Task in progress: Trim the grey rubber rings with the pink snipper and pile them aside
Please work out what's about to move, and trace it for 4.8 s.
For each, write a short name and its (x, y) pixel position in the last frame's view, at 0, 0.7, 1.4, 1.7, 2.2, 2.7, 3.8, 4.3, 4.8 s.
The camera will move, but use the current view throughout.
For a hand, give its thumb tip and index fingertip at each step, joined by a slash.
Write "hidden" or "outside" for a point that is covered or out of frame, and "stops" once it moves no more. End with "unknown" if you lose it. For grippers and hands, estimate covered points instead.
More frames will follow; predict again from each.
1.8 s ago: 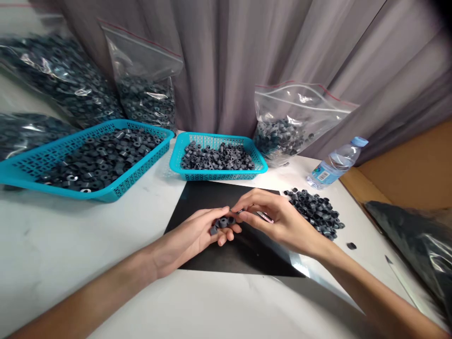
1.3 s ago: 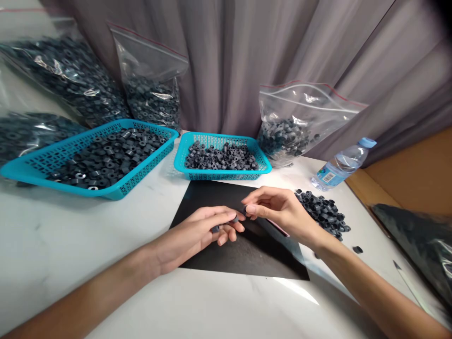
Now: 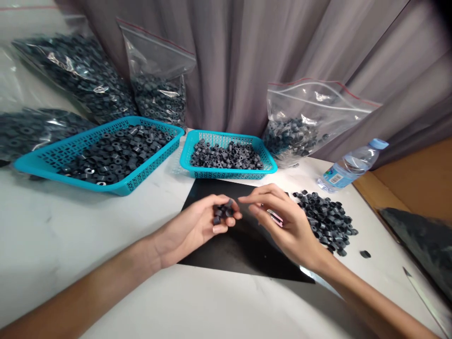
handful of grey rubber rings: (222, 213) (199, 190) (204, 192) (224, 179) hidden hidden hidden hidden hidden
left hand: (228, 199)/(236, 207) (212, 180)/(209, 187) (216, 182)/(216, 189) (239, 161)/(236, 179) (329, 89)/(326, 92) (316, 109)/(304, 120) (260, 218)/(257, 208) (258, 219)/(258, 217) (258, 215)/(255, 214)
right hand: (254, 211)/(239, 205) (221, 222)/(204, 206) (241, 225)/(234, 221) (241, 228)/(233, 222) (240, 227)/(232, 220) (257, 215)/(250, 208) (265, 212)/(262, 211) (263, 209)/(262, 215) (265, 208)/(262, 216)

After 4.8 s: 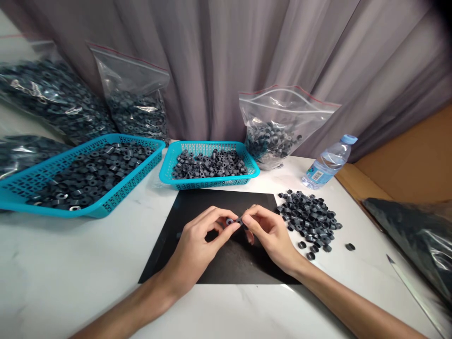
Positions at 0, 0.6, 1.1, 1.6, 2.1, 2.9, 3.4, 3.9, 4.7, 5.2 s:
small bunch of grey rubber rings: (182, 240) (182, 240) (182, 240) (182, 240) (182, 240) (182, 240) (182, 240) (182, 240) (182, 240) (206, 235)
left hand: (239, 226)/(237, 224) (233, 216)/(239, 214) (227, 214)/(237, 225) (239, 222)/(242, 228) (217, 203)/(224, 203) (222, 204)/(215, 227) (185, 232)/(179, 231) (195, 240)/(196, 236) (218, 211)/(210, 224) (224, 214)/(219, 230)
right hand: (245, 218)/(245, 225) (246, 219)/(242, 218) (237, 239)/(226, 220) (239, 234)/(236, 212) (231, 239)/(223, 223) (228, 252)/(212, 225) (210, 253)/(198, 245) (213, 238)/(208, 228) (228, 220)/(228, 224) (231, 220)/(230, 226)

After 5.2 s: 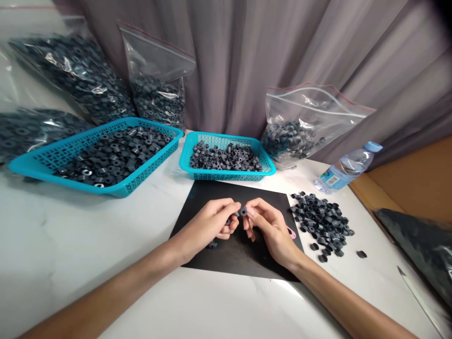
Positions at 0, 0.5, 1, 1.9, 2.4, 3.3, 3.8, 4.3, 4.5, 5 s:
small bunch of grey rubber rings: (230, 220) (226, 217) (226, 218) (229, 226) (231, 220) (228, 212) (220, 202) (217, 204) (215, 204) (220, 204)
grey rubber ring: (244, 212) (244, 212) (245, 212) (245, 205) (249, 207) (267, 253) stops
left hand: (243, 204)/(237, 219) (238, 202)/(244, 208) (237, 197)/(240, 213) (243, 199)/(249, 215) (247, 201)/(249, 220) (239, 198)/(246, 211) (232, 189)/(233, 199) (229, 195)/(222, 212) (238, 205)/(233, 213) (244, 207)/(231, 210)
right hand: (250, 211)/(247, 216) (250, 209)/(248, 217) (251, 209)/(250, 218) (246, 210)/(242, 204) (243, 212)/(243, 209) (259, 225)/(254, 225) (239, 217)/(234, 217) (231, 228)/(222, 222) (241, 217)/(240, 213) (248, 210)/(247, 208)

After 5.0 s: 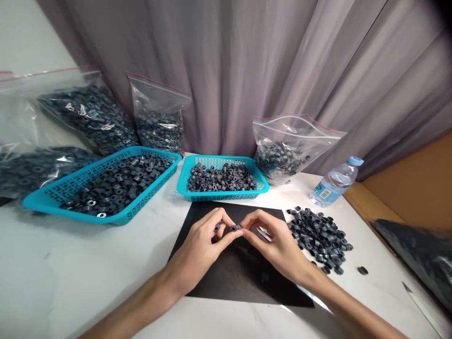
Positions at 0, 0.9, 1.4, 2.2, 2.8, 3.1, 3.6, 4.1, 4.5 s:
small bunch of grey rubber rings: (219, 227) (231, 236) (227, 227) (227, 241) (235, 238) (233, 235) (227, 240) (227, 236) (219, 225)
left hand: (241, 230)/(230, 233) (239, 219)/(240, 236) (239, 224)/(240, 232) (234, 226)/(242, 234) (241, 229)/(248, 234) (239, 228)/(244, 232) (234, 228)/(240, 231) (234, 225)/(238, 229) (225, 216)/(227, 217)
right hand: (245, 232)/(244, 230) (245, 234)/(241, 225) (244, 232)/(239, 231) (242, 238)/(236, 237) (246, 230)/(246, 236) (250, 227)/(249, 231) (244, 233)/(239, 234) (249, 225)/(245, 226) (236, 255)/(231, 251)

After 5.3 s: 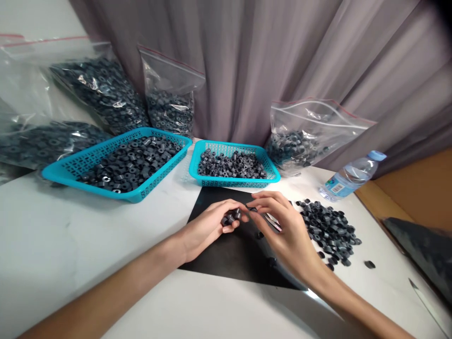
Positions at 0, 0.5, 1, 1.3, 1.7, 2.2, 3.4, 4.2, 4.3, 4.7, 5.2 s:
pink snipper: (273, 222) (273, 222) (273, 222) (273, 222) (273, 222) (273, 222) (273, 222) (273, 222) (273, 222) (279, 225) (300, 224)
small bunch of grey rubber rings: (231, 217) (238, 212) (236, 219) (240, 223) (242, 224) (241, 218) hidden hidden hidden hidden hidden
grey rubber ring: (259, 234) (259, 234) (259, 234) (259, 234) (259, 234) (259, 234) (259, 234) (259, 234) (259, 234) (261, 230) (274, 224)
left hand: (241, 204)/(246, 211) (250, 200)/(255, 211) (248, 201)/(253, 214) (250, 205)/(257, 214) (255, 209)/(259, 218) (251, 205)/(256, 214) (295, 109)/(294, 117) (356, 109)/(344, 119) (328, 164)/(320, 168) (272, 238)/(275, 232) (275, 221)/(279, 221)
right hand: (256, 214)/(248, 208) (258, 209)/(253, 205) (252, 218)/(247, 216) (253, 214)/(249, 211) (258, 211)/(255, 213) (259, 215)/(255, 218) (293, 239)/(284, 239) (289, 234)/(282, 233) (285, 234)/(279, 221) (283, 231)/(279, 220) (308, 230)/(298, 229)

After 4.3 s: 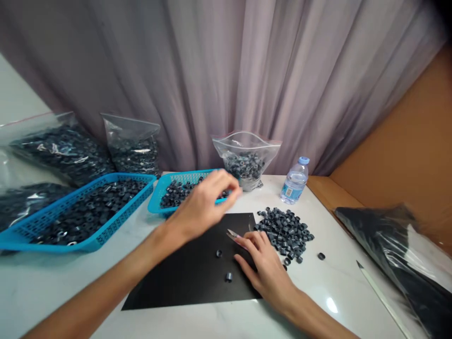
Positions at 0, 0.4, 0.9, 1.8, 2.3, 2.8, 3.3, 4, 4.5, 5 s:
pink snipper: (238, 238) (241, 247) (250, 242) (244, 254) (240, 255) (241, 254) (245, 256) (245, 257) (244, 255) (242, 254)
left hand: (239, 192)/(242, 193) (224, 263)/(231, 256) (217, 247)/(224, 245) (219, 251)/(227, 245) (216, 248)/(216, 244) (215, 246)/(216, 245) (214, 246)/(214, 250) (212, 241)/(220, 242) (215, 244)/(223, 239) (216, 245)/(224, 242)
right hand: (240, 255)/(234, 244) (243, 252)/(241, 242) (252, 247)/(250, 247) (252, 263)/(239, 245) (249, 265)/(239, 244) (250, 265)/(242, 245) (250, 264)/(242, 243) (251, 266)/(242, 242) (251, 263)/(241, 240) (247, 263)/(237, 243)

